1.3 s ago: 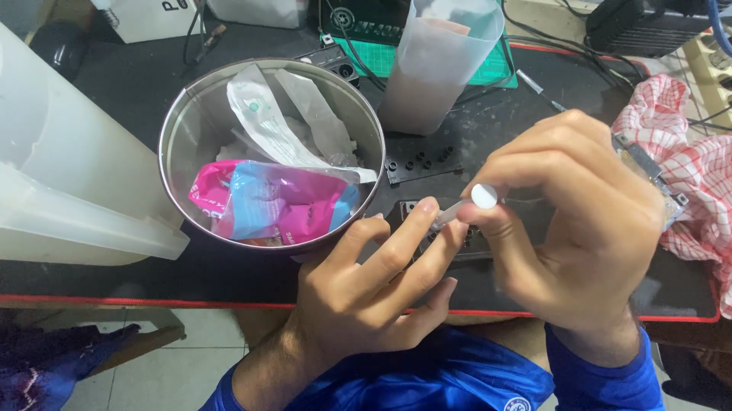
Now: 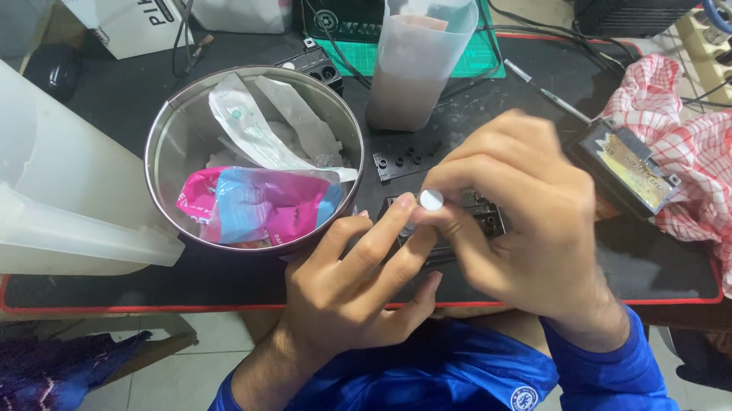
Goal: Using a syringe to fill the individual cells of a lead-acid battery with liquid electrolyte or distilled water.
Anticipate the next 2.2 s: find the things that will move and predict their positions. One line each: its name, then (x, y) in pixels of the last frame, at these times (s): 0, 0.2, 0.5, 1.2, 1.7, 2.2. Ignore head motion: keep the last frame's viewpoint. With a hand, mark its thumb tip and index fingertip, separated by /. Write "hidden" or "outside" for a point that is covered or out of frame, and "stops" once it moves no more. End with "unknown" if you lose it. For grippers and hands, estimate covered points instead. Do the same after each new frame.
small plastic syringe: (420, 212) (436, 203) (429, 211) (428, 218) (555, 158) outside
left hand: (432, 268)/(433, 226) (435, 269)/(439, 222) (435, 272)/(436, 229) (326, 279)/(110, 274) (325, 250)/(157, 237) (319, 247)/(170, 191)
right hand: (430, 185)/(435, 198) (441, 171)/(458, 184) (427, 186)/(451, 195) (436, 208)/(406, 217) (635, 141)/(561, 159) unknown

